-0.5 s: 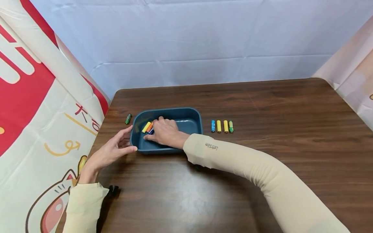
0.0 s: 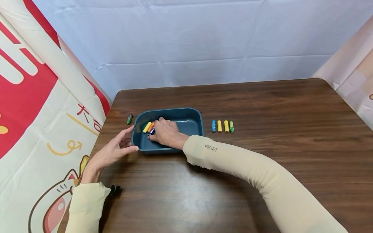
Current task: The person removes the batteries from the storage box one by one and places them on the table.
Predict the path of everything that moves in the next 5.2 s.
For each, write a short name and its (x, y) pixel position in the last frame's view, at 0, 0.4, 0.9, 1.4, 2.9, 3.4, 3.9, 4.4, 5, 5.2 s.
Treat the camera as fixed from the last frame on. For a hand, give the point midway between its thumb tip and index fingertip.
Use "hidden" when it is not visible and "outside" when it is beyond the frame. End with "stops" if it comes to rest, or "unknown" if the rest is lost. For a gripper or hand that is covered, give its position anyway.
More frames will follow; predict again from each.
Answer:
dark blue battery: (152, 132) (155, 130) (159, 126) (168, 117) (239, 125) (238, 126) stops
right hand: (157, 132) (158, 131) (163, 126) (172, 119) (243, 125) (242, 127) (242, 127) (242, 126) (196, 111) (175, 114)

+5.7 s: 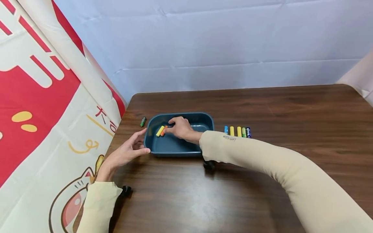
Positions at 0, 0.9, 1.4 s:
right hand: (170, 126) (167, 132) (168, 133)

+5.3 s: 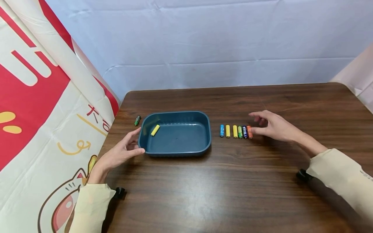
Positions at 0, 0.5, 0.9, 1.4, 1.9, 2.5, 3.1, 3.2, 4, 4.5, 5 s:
yellow battery: (155, 130) (155, 130) (155, 130) (155, 130) (152, 133) (152, 131) (161, 118) (169, 114) (254, 115) (257, 131) (256, 132)
right hand: (252, 122) (193, 114) (167, 122) (161, 128) (156, 133) (155, 131) (165, 119) (174, 115) (258, 117) (262, 130) (260, 132)

